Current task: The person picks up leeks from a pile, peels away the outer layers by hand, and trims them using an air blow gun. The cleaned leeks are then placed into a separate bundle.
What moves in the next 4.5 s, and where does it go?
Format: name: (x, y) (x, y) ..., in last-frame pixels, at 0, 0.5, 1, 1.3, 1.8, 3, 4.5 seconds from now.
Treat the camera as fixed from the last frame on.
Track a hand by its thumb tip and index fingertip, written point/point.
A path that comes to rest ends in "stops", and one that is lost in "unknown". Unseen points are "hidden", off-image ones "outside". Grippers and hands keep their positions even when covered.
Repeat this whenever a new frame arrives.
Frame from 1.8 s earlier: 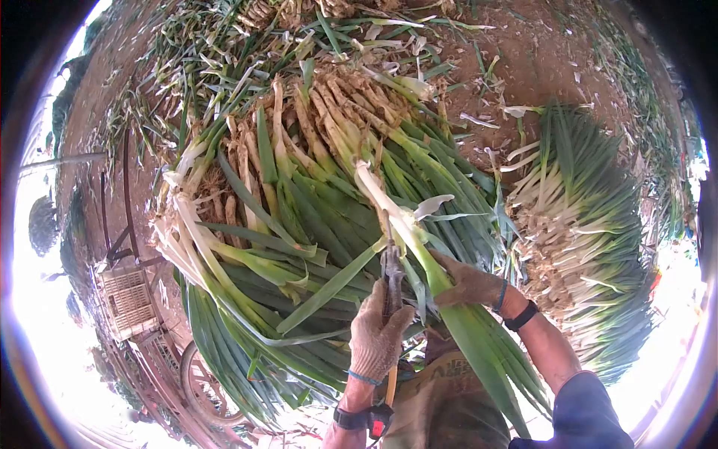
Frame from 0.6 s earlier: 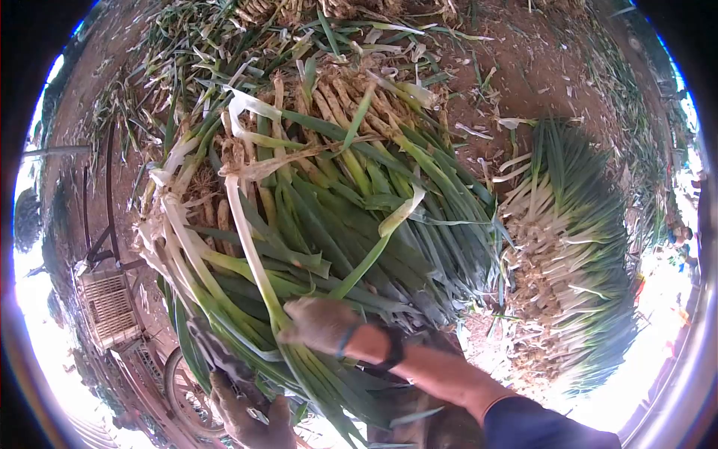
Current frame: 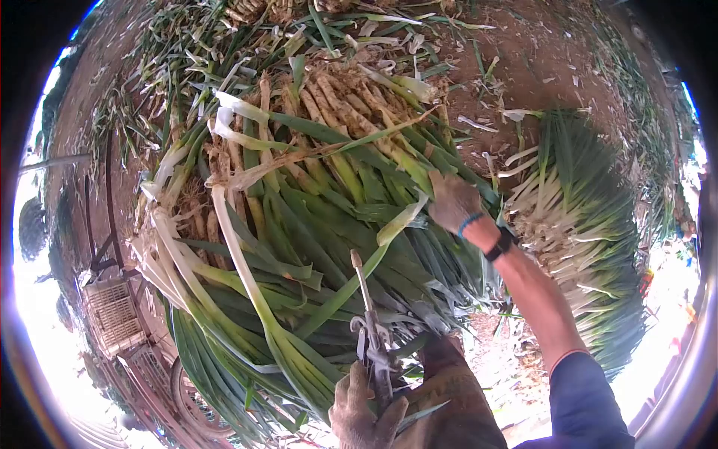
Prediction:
air blow gun: (375, 342) (452, 372) (428, 316) (425, 275) (391, 359) (384, 327) (413, 428)
leek: (424, 180) (438, 280) (437, 302) (447, 300) (401, 338) (245, 316) (245, 316)
leek: hidden hidden hidden hidden hidden (421, 228) (425, 339)
left hand: (400, 400)/(356, 361) (458, 416)/(429, 383) (448, 353)/(425, 330) (443, 310)/(418, 298) (398, 395)/(383, 359) (401, 386)/(362, 345) outside/(399, 439)
right hand: (437, 204)/(436, 172) (446, 316)/(462, 292) (459, 344)/(466, 311) (467, 339)/(469, 303) (443, 414)/(428, 357) (428, 258)/(441, 231) (434, 391)/(425, 352)

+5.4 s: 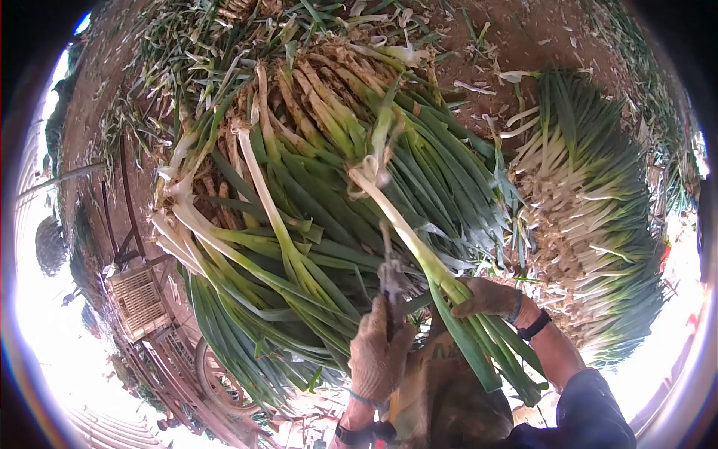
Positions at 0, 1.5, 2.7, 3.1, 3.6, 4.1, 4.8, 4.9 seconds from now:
air blow gun: (392, 283) (201, 325) (225, 284) stops
leek: (433, 267) (274, 250) hidden hidden hidden hidden hidden hidden
bunch of peeled leeks: hidden hidden (259, 246) (247, 237) (242, 280) (517, 349) outside outside
left hand: (403, 326)/(384, 299) (221, 338)/(192, 332) (265, 280)/(231, 263) (226, 252)/(210, 245) (231, 295)/(240, 274) (522, 442)/(443, 366) outside outside
right hand: (449, 316)/(440, 295) (286, 269)/(282, 236) (279, 227)/(283, 232) (268, 224)/(266, 222) (240, 293)/(246, 266) (585, 348)/(565, 242) outside/(498, 422) outside/(495, 436)

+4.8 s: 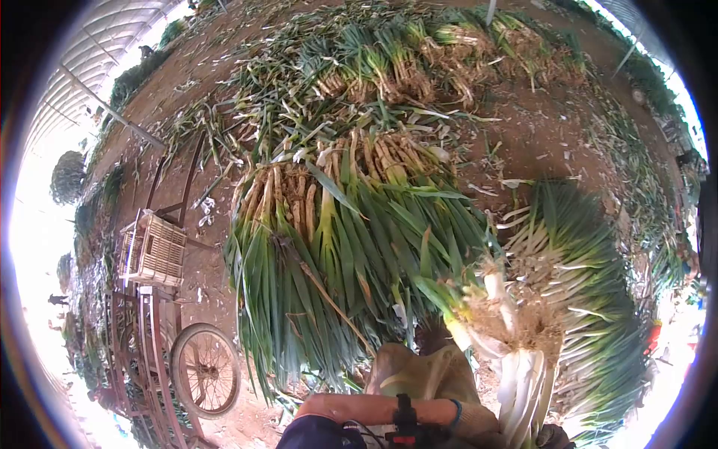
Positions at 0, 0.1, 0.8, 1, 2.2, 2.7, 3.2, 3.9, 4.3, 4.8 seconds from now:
bunch of peeled leeks: (522, 410) (521, 435) outside outside (544, 444) (511, 433) outside outside outside outside
handful of leek peelings: hidden hidden hidden hidden (481, 383) (216, 12) hidden hidden hidden hidden
left hand: outside/(496, 442) outside (436, 423)/(452, 396) (432, 443)/(448, 427) (531, 394)/(534, 385) outside (500, 361)/(519, 317) (523, 444)/(536, 445) (509, 392)/(516, 386) (541, 298)/(550, 287)
right hand: (492, 391)/(497, 370) (490, 415)/(496, 392) outside outside (532, 440)/(534, 426) (504, 427)/(512, 411) outside outside outside outside

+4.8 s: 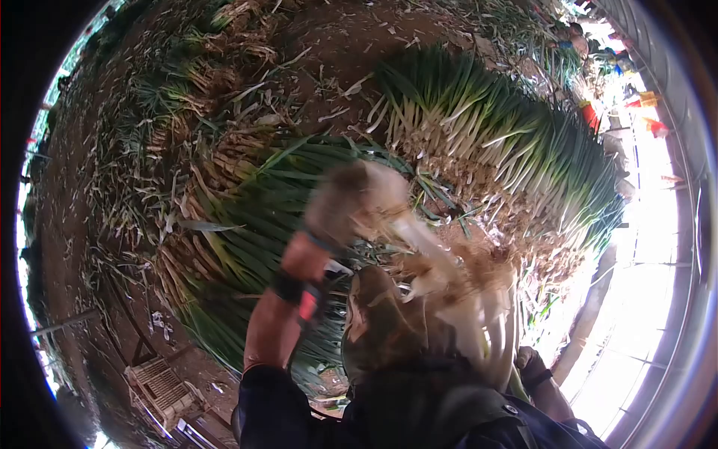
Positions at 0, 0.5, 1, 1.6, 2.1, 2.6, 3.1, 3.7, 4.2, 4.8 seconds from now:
air blow gun: (215, 296) (215, 296) (215, 296) (215, 296) (215, 296) (215, 296) (215, 296) (215, 296) (215, 296) (259, 302)
bunch of peeled leeks: (488, 342) (502, 336) (491, 355) (502, 341) (492, 267) (579, 141) hidden hidden hidden hidden
left hand: (369, 187)/(376, 168) (448, 281)/(450, 266) (493, 329)/(510, 281) (476, 374)/(467, 325) (514, 279)/(490, 255) (590, 162)/(572, 134) (476, 222)/(467, 222) (354, 313)/(354, 318) (263, 295)/(260, 299) (300, 302)/(281, 317)
right hand: (511, 367)/(492, 353) (508, 362)/(490, 353) (489, 348)/(474, 356) (520, 376)/(513, 355) (503, 278)/(485, 278) (585, 144)/(575, 139) (508, 237)/(508, 234) (457, 232)/(454, 224) (316, 308)/(316, 299) (295, 291)/(299, 268)

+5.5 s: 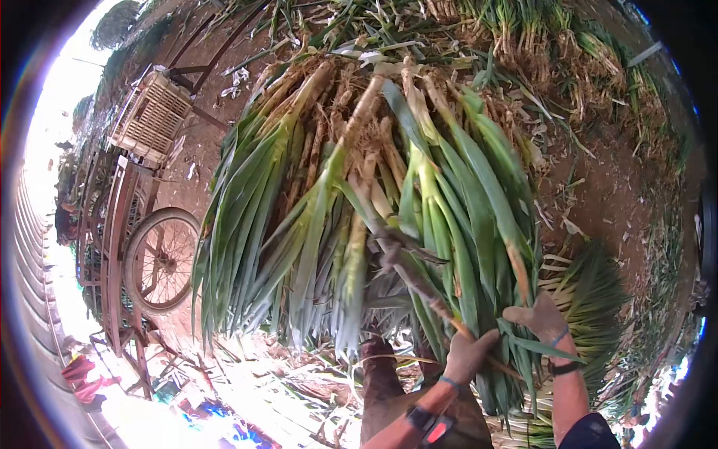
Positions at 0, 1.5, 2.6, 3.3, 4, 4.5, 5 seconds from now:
air blow gun: (398, 253) (344, 383) (232, 323) (237, 332) (424, 349) (416, 271) (413, 318)
bunch of unpeeled leeks: (460, 219) (458, 203) stops
leek: (333, 171) (333, 171) (333, 171) (500, 147) (444, 248) (445, 251) (450, 258)
left hand: (493, 334)/(484, 326) outside (249, 369)/(228, 327) (256, 375)/(232, 332) (425, 392)/(405, 355) (434, 305)/(421, 284) (424, 362)/(398, 332)
right hand: (507, 312)/(512, 309) (408, 379)/(392, 373) (310, 234)/(349, 227) (468, 158)/(498, 171) (450, 289)/(457, 288) (467, 274)/(474, 273) (449, 304)/(464, 273)

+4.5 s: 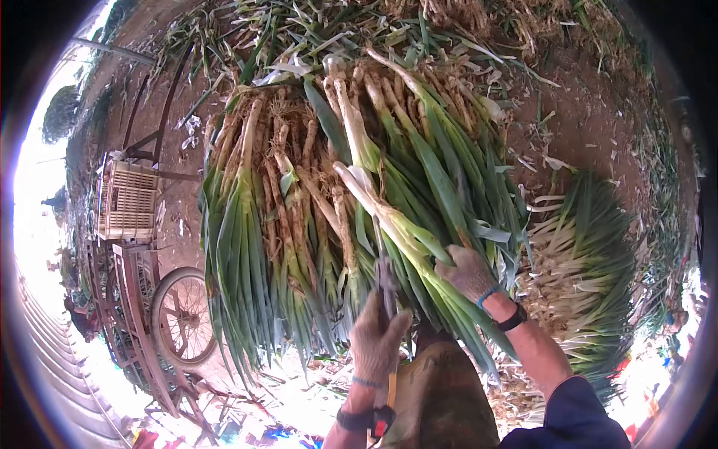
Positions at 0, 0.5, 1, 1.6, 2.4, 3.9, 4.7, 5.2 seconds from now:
air blow gun: (385, 281) (395, 322) (382, 290) (306, 295) (246, 303) (357, 254) (404, 346) (356, 252)
leek: (413, 249) (417, 256) (425, 275) (328, 247) (257, 223) stops
leek: (353, 269) (353, 269) (353, 269) (352, 272) (349, 276) (400, 266) (414, 239) (420, 260)
left hand: (402, 312)/(389, 294) (414, 356)/(386, 335) (399, 327)/(380, 305) (310, 338)/(298, 300) (260, 344)/(241, 315) (371, 279)/(363, 272) (416, 397)/(394, 359) (380, 279)/(364, 262)
right hand: (438, 265)/(447, 260) (429, 297)/(433, 267) (449, 324)/(451, 302) (313, 331)/(329, 282) (342, 297)/(363, 280) (428, 289)/(413, 285) (419, 273)/(427, 234) (430, 296)/(438, 256)

